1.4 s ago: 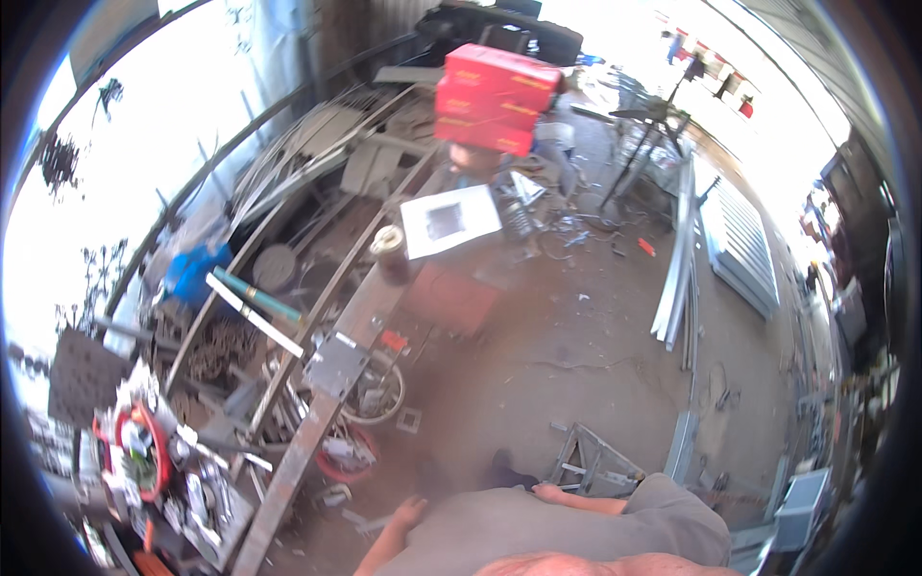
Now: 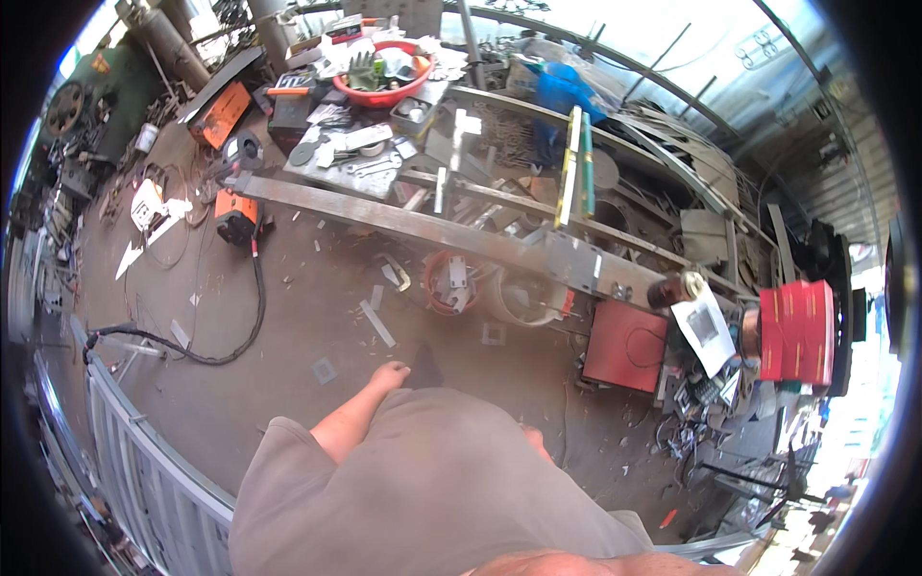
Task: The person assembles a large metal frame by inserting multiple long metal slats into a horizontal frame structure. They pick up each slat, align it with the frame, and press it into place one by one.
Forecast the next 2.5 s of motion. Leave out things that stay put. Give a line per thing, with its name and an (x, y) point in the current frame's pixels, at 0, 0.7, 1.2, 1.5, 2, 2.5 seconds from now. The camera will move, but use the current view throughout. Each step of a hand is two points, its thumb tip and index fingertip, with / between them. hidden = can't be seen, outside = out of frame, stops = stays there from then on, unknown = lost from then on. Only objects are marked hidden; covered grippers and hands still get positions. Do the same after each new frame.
small cigarette pack: hidden hidden (337, 162) (324, 152) (233, 215) (238, 241)
left hand: (410, 370)/(406, 367) (355, 412)/(360, 417) (344, 422)/(351, 430) (314, 384)/(319, 393) (229, 221)/(232, 215) (227, 247)/(230, 234)
right hand: (512, 431)/(513, 433) (358, 198)/(367, 187) (343, 162)/(336, 151) (323, 154)/(322, 140) (240, 199)/(244, 206) (242, 220)/(245, 235)

